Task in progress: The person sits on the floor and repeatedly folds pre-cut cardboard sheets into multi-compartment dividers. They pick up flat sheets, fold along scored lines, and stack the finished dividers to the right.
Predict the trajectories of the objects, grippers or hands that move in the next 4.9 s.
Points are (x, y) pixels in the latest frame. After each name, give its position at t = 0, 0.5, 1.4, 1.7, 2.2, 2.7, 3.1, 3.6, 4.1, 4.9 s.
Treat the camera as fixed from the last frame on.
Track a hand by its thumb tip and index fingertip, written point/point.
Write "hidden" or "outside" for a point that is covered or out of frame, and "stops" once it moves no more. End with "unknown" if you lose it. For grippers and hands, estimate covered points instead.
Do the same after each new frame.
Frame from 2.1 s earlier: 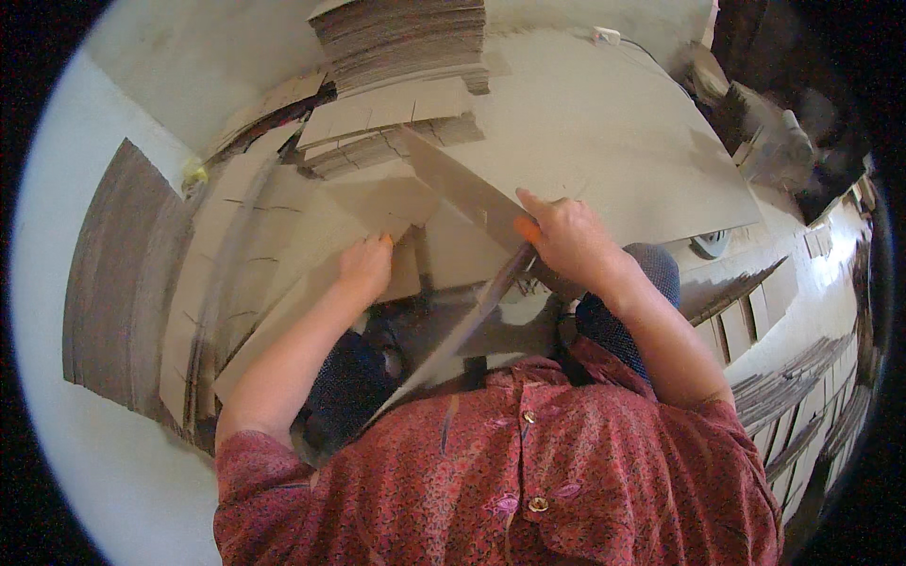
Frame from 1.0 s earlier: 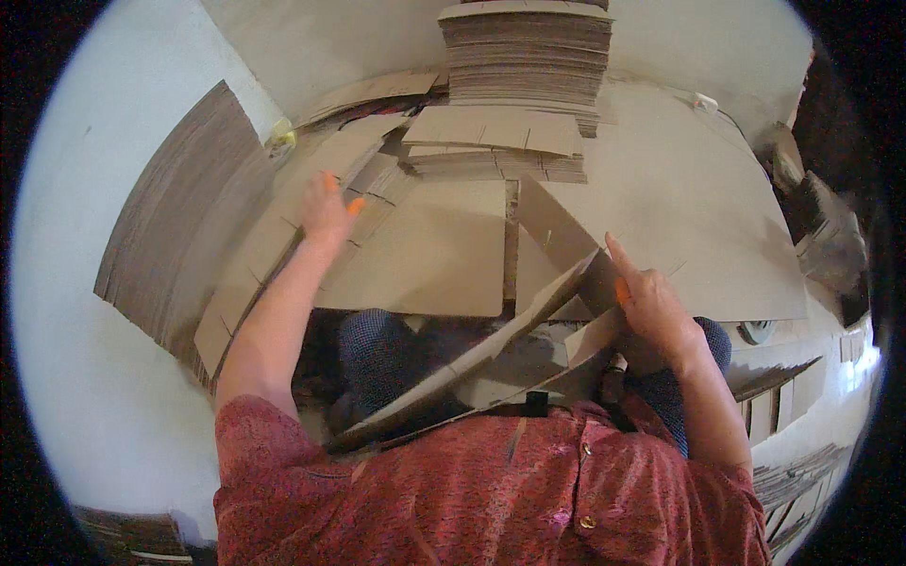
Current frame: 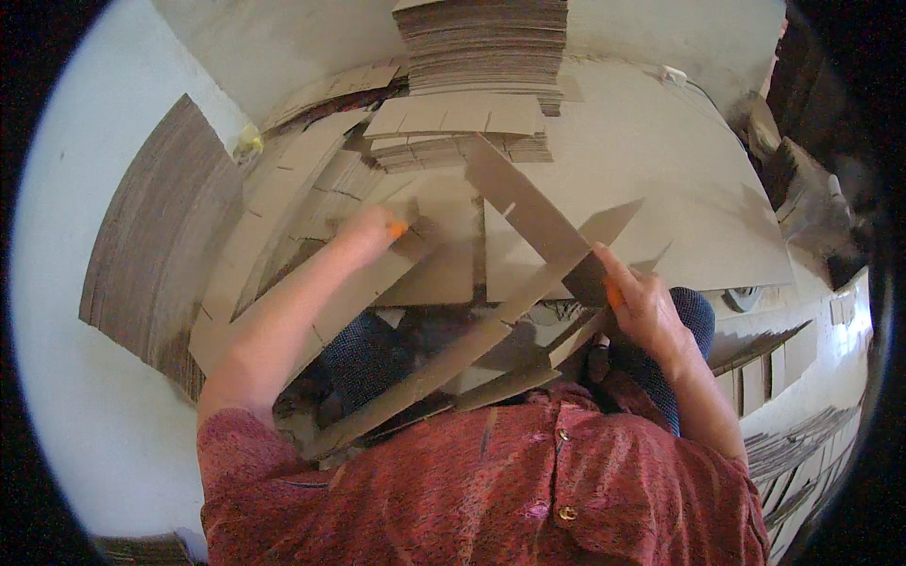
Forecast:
cardboard grid divider: (531, 290) (539, 276) (556, 270) (559, 269) (552, 247) (593, 216) (609, 203) (580, 225) (560, 227) (608, 227)
long slotted cardboard strip: (481, 337) (491, 324) (514, 315) (517, 313) (525, 296) (569, 249) (586, 227) hidden hidden hidden
long slotted cardboard strip: (340, 290) (405, 304) (449, 328) (442, 304) (470, 265) (542, 229) (554, 216) hidden hidden hidden
short slotted cardboard strip: (456, 115) (456, 115) (456, 115) (456, 115) (456, 115) (453, 116) (470, 109) (686, 132) (658, 143) (641, 195)
left hand: (400, 231)/(386, 235) (478, 211)/(471, 219) (516, 247)/(502, 241) (512, 217)/(501, 223) (522, 158)/(509, 169) (498, 142)/(492, 123) (492, 111)/(499, 97) (537, 223)/(527, 215) (497, 218)/(496, 207) (564, 210)/(552, 185)
right hand: (616, 288)/(599, 243) (620, 275)/(609, 225) (626, 272)/(614, 223) (636, 277)/(616, 226) (647, 226)/(632, 193) (673, 166)/(665, 143) (669, 166)/(665, 156) (750, 224)/(746, 213) (735, 233)/(730, 224) (698, 275)/(697, 268)

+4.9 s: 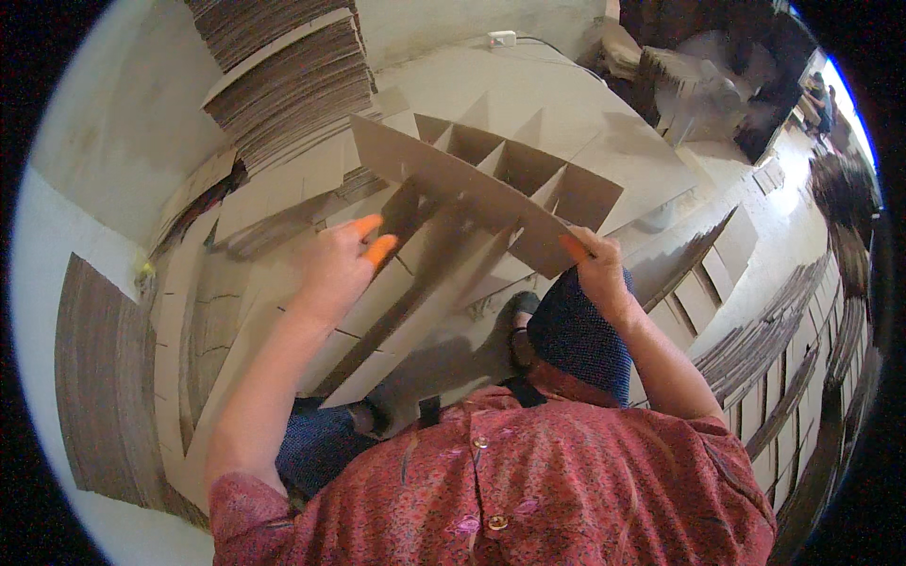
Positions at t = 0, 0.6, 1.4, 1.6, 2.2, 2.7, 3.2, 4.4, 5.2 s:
cardboard grid divider: (453, 233) (473, 234) (446, 227) (437, 215) (412, 233) (412, 233) (412, 233) (412, 233) (443, 207)
long slotted cardboard strip: hidden hidden (424, 270) (394, 256) (382, 251) hidden hidden hidden hidden
long slotted cardboard strip: hidden hidden (375, 270) (355, 247) (351, 237) hidden hidden hidden hidden
short slotted cardboard strip: (467, 191) (480, 197) (466, 187) (460, 169) (445, 162) (445, 162) (445, 162) (445, 162) (460, 168)
short slotted cardboard strip: (283, 191) (283, 191) (283, 191) (283, 191) (265, 202) (407, 161) (412, 192) (430, 190) (429, 206)
left hand: (389, 245)/(372, 225) (436, 231)/(417, 223) (348, 191)/(329, 184) (330, 194)/(315, 181) (299, 195)/(297, 192) (410, 221)/(400, 175) (327, 147)/(324, 136) (333, 148)/(339, 144) (444, 304)/(427, 292)
right hand: (566, 241)/(563, 233) (572, 258)/(570, 234) (563, 231)/(538, 195) (550, 202)/(530, 170) (508, 204)/(505, 175) (511, 182)/(500, 171) (527, 253)/(523, 242) (544, 252)/(542, 246) (543, 258)/(543, 256)

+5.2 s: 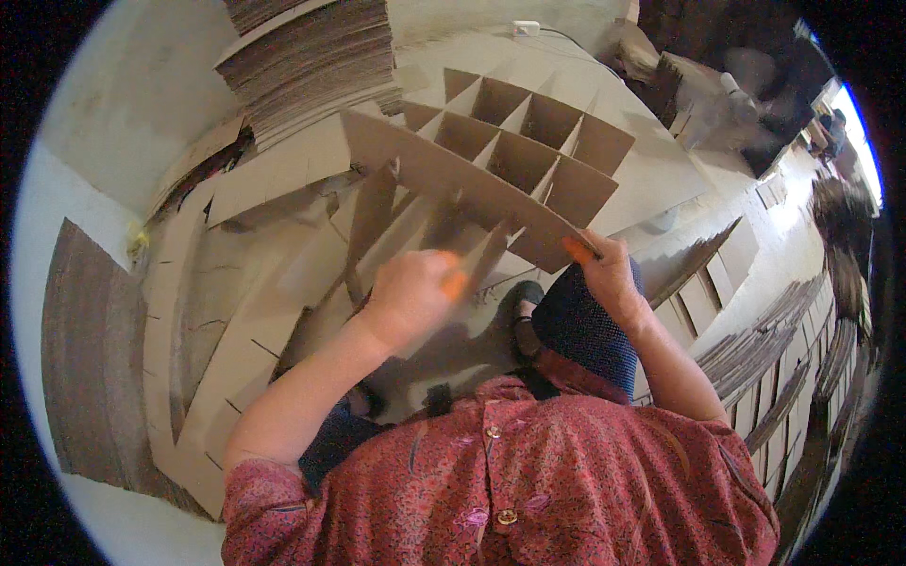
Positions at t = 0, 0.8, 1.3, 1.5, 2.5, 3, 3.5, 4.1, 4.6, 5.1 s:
cardboard grid divider: (474, 184) (487, 187) (476, 185) (472, 182) (458, 173) (468, 181) (468, 181) (476, 189) stops
short slotted cardboard strip: (280, 170) (280, 170) (280, 170) (280, 170) (262, 177) (374, 154) (385, 215) (339, 252) (332, 244) (331, 251)
left hand: (468, 284)/(449, 270) (417, 246)/(416, 235) (369, 211)/(354, 188) (372, 219)/(367, 211) (295, 165)/(297, 158) (399, 277)/(397, 247) (357, 295)/(346, 273) (398, 290)/(392, 278) (382, 283)/(377, 271) (365, 263)/(361, 260)
right hand: (568, 246)/(567, 244) (580, 251)/(553, 208) (527, 211)/(514, 146) (504, 209)/(473, 172) (482, 173)/(481, 143) (555, 185)/(553, 169) (543, 272)/(538, 258) (513, 254)/(478, 204) (505, 258)/(477, 213) (466, 222)/(437, 188)

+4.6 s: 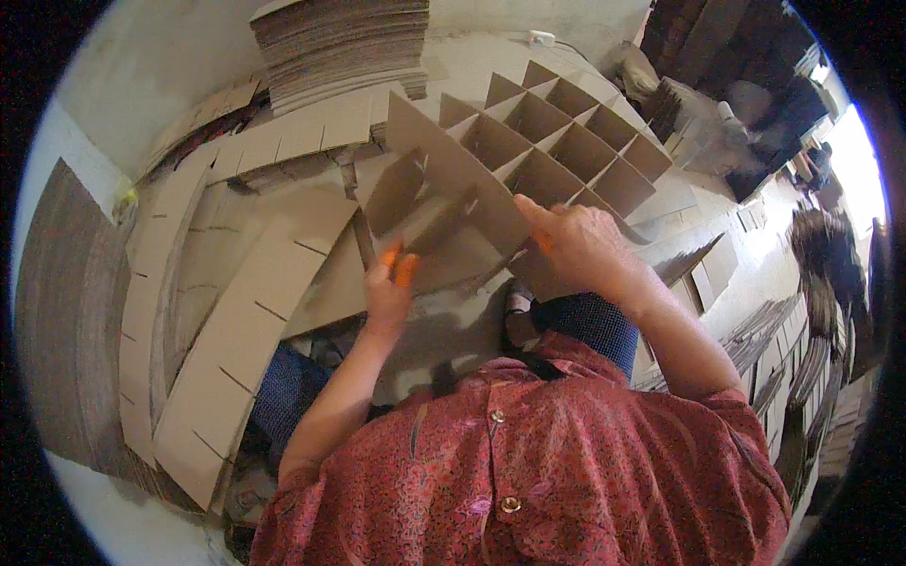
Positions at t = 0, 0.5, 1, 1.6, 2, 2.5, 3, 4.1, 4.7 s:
cardboard grid divider: (524, 170) (522, 170) (517, 178) (605, 180) (785, 246) (688, 298) (687, 289) (702, 292) (702, 292)
short slotted cardboard strip: (474, 184) (481, 188) (487, 222) hidden hidden hidden hidden hidden hidden
cardboard grid divider: hidden hidden hidden hidden hidden hidden hidden (470, 219) (452, 201)
long slotted cardboard strip: (243, 333) (243, 333) (243, 333) (243, 333) (243, 333) (243, 333) (243, 333) (243, 333) (266, 315)
left hand: (411, 258)/(404, 245) (389, 238)/(383, 235) (379, 235)/(368, 222) (527, 337)/(538, 303) (470, 323)/(473, 311) (453, 332)/(464, 316) (359, 159)/(349, 128) (440, 295)/(431, 246) (288, 271)/(275, 272)
right hand: (550, 238)/(528, 195) (515, 202)/(491, 167) (515, 193)/(512, 152) (563, 251)/(573, 206) (761, 276)/(796, 247) (658, 303)/(670, 298) (645, 302)/(658, 299) (546, 252)/(535, 248) (544, 267)/(537, 268)

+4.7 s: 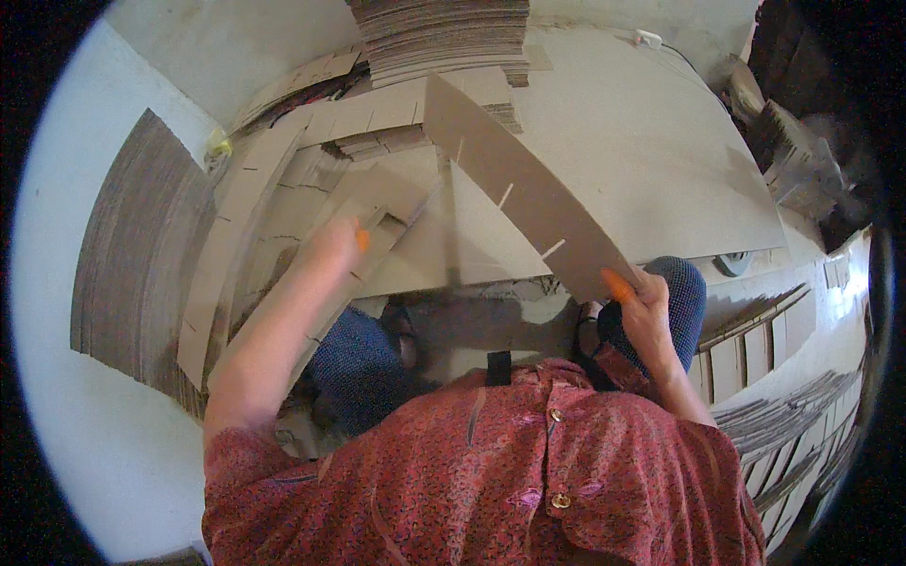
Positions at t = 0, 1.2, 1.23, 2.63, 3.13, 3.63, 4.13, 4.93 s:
cardboard grid divider: (524, 191) (519, 223) (518, 222) (513, 262) (513, 257) (513, 231) (575, 190) (563, 198)
long slotted cardboard strip: (333, 269) (484, 321) (481, 318) (507, 340) (511, 343) (523, 310) (557, 264) hidden
long slotted cardboard strip: hidden (328, 262) (330, 263) (457, 313) (462, 306) (489, 278) (538, 236) hidden
long slotted cardboard strip: hidden hidden hidden (316, 284) (382, 283) (421, 242) (513, 200) hidden
short slotted cardboard strip: (382, 110) (382, 110) (382, 110) (382, 110) (382, 110) (382, 110) (392, 106) (672, 103)
left hand: (364, 234)/(352, 232) (385, 246)/(370, 234) (380, 241)/(366, 232) (380, 207)/(367, 209) (453, 190)/(449, 189) (431, 147)/(414, 112) (425, 112)/(424, 106) (491, 204)/(485, 195)
right hand: (606, 275)/(600, 274) (552, 227)/(554, 189) (552, 221)/(551, 185) (583, 259)/(567, 223) (595, 257)/(573, 221) (633, 196)/(617, 173) (666, 141)/(665, 125) (741, 195)/(736, 178)

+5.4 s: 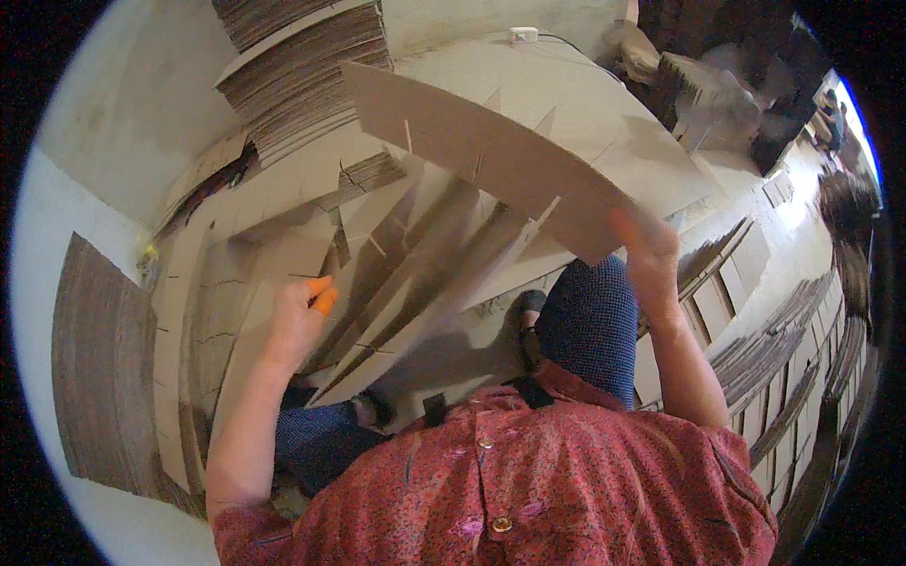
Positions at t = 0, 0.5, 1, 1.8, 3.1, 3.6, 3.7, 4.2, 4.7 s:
cardboard grid divider: (432, 248) (445, 240) (478, 229) (483, 233) (436, 233) (436, 233) (436, 233) (460, 225) (464, 210)
short slotted cardboard strip: (488, 153) (489, 192) (478, 187) (494, 201) (487, 170) (493, 169) (494, 169) stops
short slotted cardboard strip: (280, 187) (280, 187) (280, 187) (280, 187) (308, 162) (440, 174) (439, 180) (451, 221) (449, 217)
left hand: (333, 292)/(329, 280) (329, 294)/(324, 281) (445, 245)/(428, 215) (457, 233)/(448, 227) (327, 170)/(336, 150) (341, 145)/(328, 126) (339, 147)/(334, 135) (359, 191)/(354, 186) (370, 233)/(358, 234)
right hand: (621, 219)/(613, 205) (596, 234)/(592, 223) (579, 250)/(575, 237) (590, 261)/(586, 248) (553, 183)/(547, 166) (597, 218)/(589, 200) (588, 238)/(581, 222) (569, 271)/(565, 261) (571, 274)/(544, 228)

